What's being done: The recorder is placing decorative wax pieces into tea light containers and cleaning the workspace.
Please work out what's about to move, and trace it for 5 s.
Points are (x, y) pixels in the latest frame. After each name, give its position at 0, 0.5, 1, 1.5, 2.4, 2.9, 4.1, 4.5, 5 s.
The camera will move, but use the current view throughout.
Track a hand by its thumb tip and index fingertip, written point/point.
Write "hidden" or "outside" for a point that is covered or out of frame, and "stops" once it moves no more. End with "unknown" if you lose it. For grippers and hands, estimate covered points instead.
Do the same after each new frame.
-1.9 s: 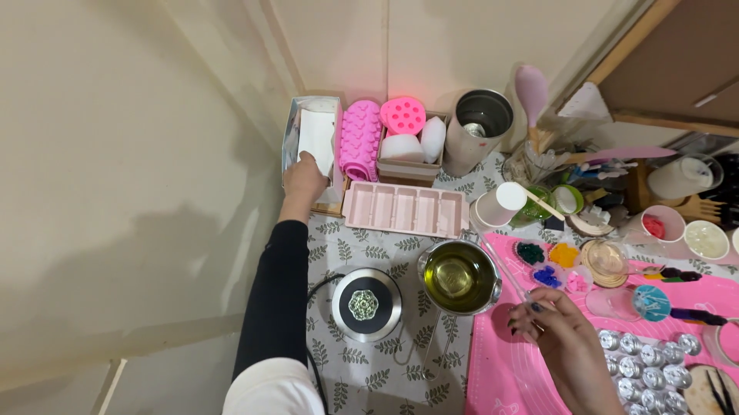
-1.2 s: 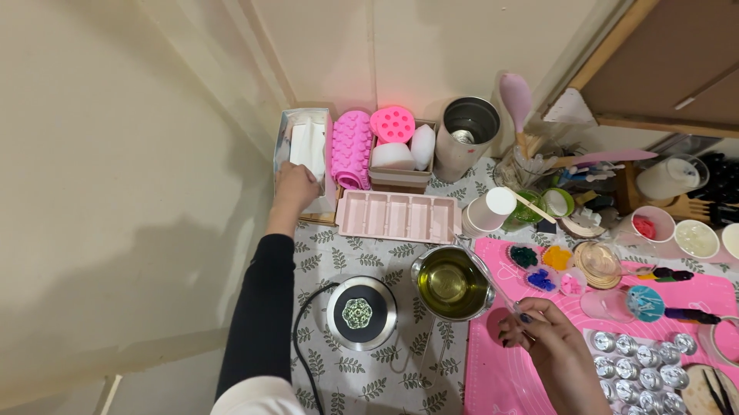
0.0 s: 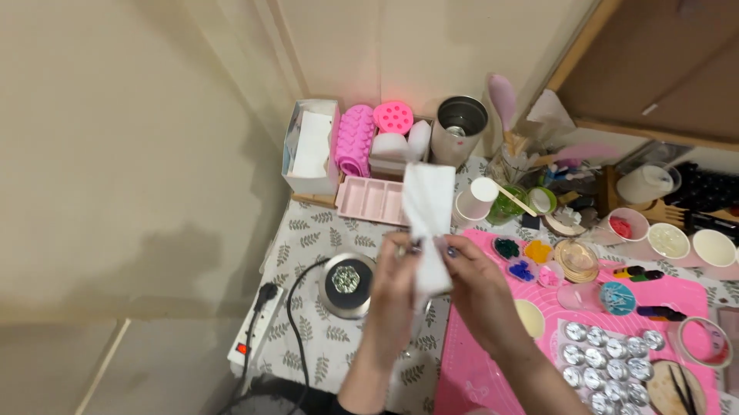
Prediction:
white paper tissue: (428, 219) (540, 305) (609, 404) (593, 409) (580, 389) (595, 344) (633, 346) (636, 345) (647, 343)
clear plastic pipette: (454, 216) (472, 274) (622, 322) (627, 336) (622, 335) (618, 276) (627, 279) (626, 278) (636, 280)
bunch of colored dye bottles: (637, 273) (637, 273) (637, 273) (637, 273) (637, 273) (637, 273) (733, 219) (730, 215) (738, 216)
left hand: (399, 250)/(408, 237) (535, 344)/(539, 326) (590, 372)/(585, 363) (579, 396)/(576, 382) (561, 356)/(570, 355) (572, 323)/(565, 332) (610, 329)/(593, 318) (611, 328)/(599, 323) (624, 326)/(610, 325)
right hand: (453, 250)/(438, 243) (562, 344)/(542, 322) (604, 394)/(587, 364) (594, 393)/(587, 377) (574, 369)/(563, 370) (676, 291)/(673, 273) outside outside outside

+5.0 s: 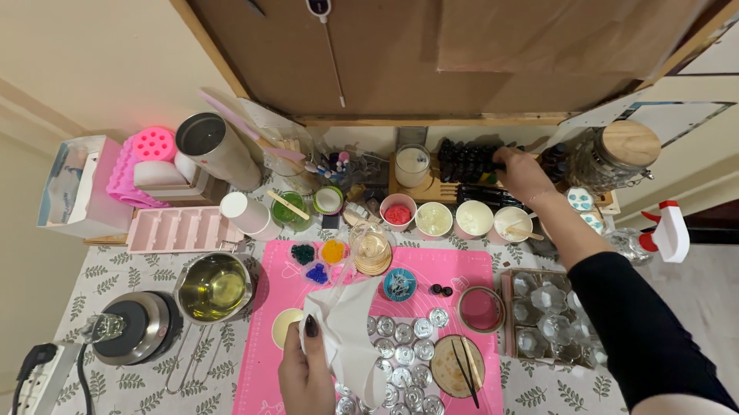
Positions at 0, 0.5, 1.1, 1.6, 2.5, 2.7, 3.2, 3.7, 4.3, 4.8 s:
white paper tissue: (346, 334) (342, 325) (338, 324) (341, 318) (333, 316) (333, 318) (330, 317) (329, 322) (316, 330) (324, 322)
clear plastic pipette: (344, 270) (337, 262) (333, 258) (333, 256) (326, 251) (327, 254) (321, 257) (316, 259) (306, 265) (312, 264)
pair of dark blue dye bottles: (441, 289) (441, 289) (441, 289) (441, 289) (441, 289) (441, 289) (441, 289) (435, 286) (446, 179) (446, 171)
left hand: (311, 326)/(322, 322) (307, 318)/(321, 318) (302, 318)/(316, 313) (305, 312)/(316, 309) (297, 313)/(313, 314) (299, 315)/(313, 310) (295, 312)/(312, 307) (288, 316)/(308, 318) (279, 325)/(300, 325) (284, 322)/(304, 321)
right hand: (498, 173)/(496, 158) (523, 161)/(519, 155) (516, 168)/(522, 157) (520, 169)/(522, 150) (498, 209)/(497, 188) (499, 202)/(496, 185) (462, 243)/(462, 238) (437, 297)/(433, 285) (452, 183)/(443, 173) (453, 178)/(448, 159)

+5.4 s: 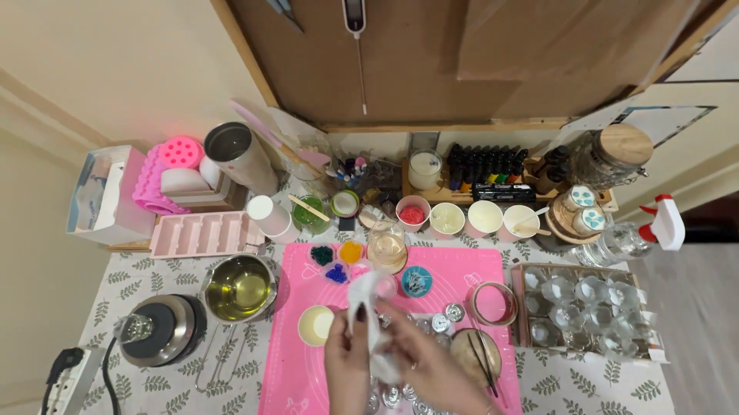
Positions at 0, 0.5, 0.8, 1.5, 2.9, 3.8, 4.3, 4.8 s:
white paper tissue: (373, 320) (294, 348) (220, 367) outside outside outside outside outside
clear plastic pipette: hidden hidden hidden (132, 334) hidden (256, 349) (249, 358) (249, 350)
left hand: (358, 316)/(367, 316) (303, 349)/(312, 364) (237, 378)/(241, 378) outside/(144, 409) outside (179, 406)/(187, 407) (171, 406)/(182, 399) (170, 406)/(187, 409)
right hand: (394, 350)/(392, 303) (275, 390)/(258, 370) (216, 410)/(200, 391) outside outside/(176, 407) (221, 399)/(214, 383) outside/(207, 392) (264, 391)/(252, 378)

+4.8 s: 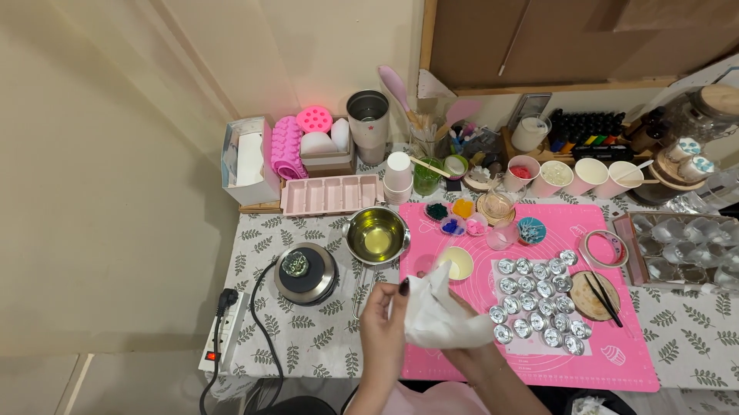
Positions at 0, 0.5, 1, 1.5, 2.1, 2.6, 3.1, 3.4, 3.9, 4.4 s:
white paper tissue: (439, 314) (449, 320) (460, 305) (454, 297) (504, 254) (556, 266) (593, 282) (622, 281) (626, 274) (628, 265)
clear plastic pipette: (445, 256) (451, 249) (457, 241) (464, 234) (427, 285) (455, 294) hidden hidden hidden hidden
left hand: (402, 288)/(409, 294) (414, 292)/(414, 299) (441, 315)/(433, 304) (419, 306)/(425, 325) (393, 327)/(408, 342) (418, 303)/(422, 305) (425, 125)/(421, 120) (430, 130)/(421, 119) (440, 115)/(424, 113) (515, 127)/(513, 124)
right hand: (449, 294)/(432, 287) (448, 299)/(430, 292) (456, 281)/(440, 282) (454, 265)/(443, 267) (533, 237)/(519, 232) (589, 259)/(572, 248) (619, 281)/(606, 277) (647, 281)/(637, 282) (644, 273)/(636, 275) (643, 265)/(636, 270)

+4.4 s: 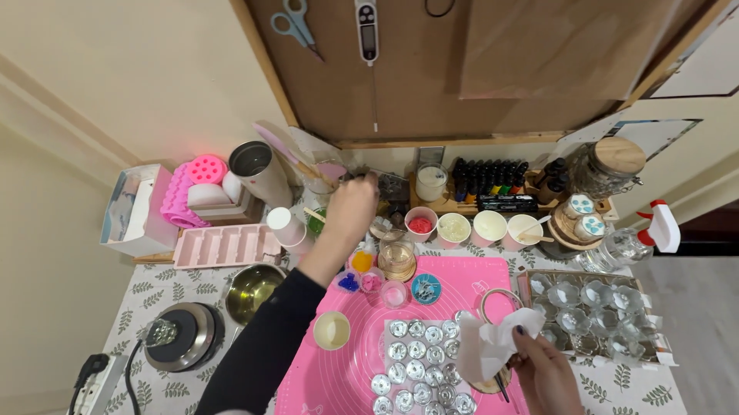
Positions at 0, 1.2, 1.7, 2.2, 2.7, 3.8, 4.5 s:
white paper tissue: (494, 344) (272, 385) (262, 395) (262, 395) (262, 395) (262, 395) (284, 395)
clear plastic pipette: hidden (215, 326) (235, 344) (289, 360) (307, 355) (290, 348) (255, 370)
left hand: (369, 192)/(368, 188) (169, 389)/(183, 371) (194, 382)/(209, 370) outside/(252, 404) outside/(269, 404) (266, 411)/(290, 396) outside/(238, 412)
right hand: (523, 335)/(517, 339) outside/(296, 396) outside/(286, 394) (281, 387)/(277, 371) (297, 389)/(288, 375) outside (308, 399)/(304, 388)

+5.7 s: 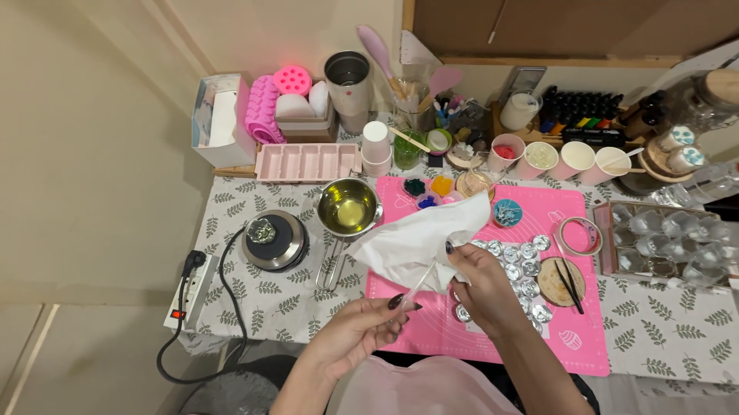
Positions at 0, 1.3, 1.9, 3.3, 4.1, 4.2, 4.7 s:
white paper tissue: (418, 242) (383, 296) (389, 289) (405, 270) (405, 270) (405, 270) hidden
clear plastic pipette: (418, 286) (358, 232) (353, 235) (450, 244) (597, 224) (605, 217) (604, 192)
paper cup with melted wax: (418, 241) (418, 241) (418, 241) (418, 241) (430, 240) (428, 240) (436, 238)
left hand: (393, 307)/(406, 311) (351, 278)/(358, 269) (346, 276)/(354, 265) (407, 278)/(412, 265) (461, 260)/(428, 228) (452, 257)/(420, 228) (467, 244)/(438, 216)
right hand: (451, 253)/(440, 258) (395, 299)/(391, 292) (413, 304)/(417, 289) (477, 299)/(469, 291) (620, 247)/(617, 236) (633, 249)/(635, 244) (624, 205)/(620, 199)

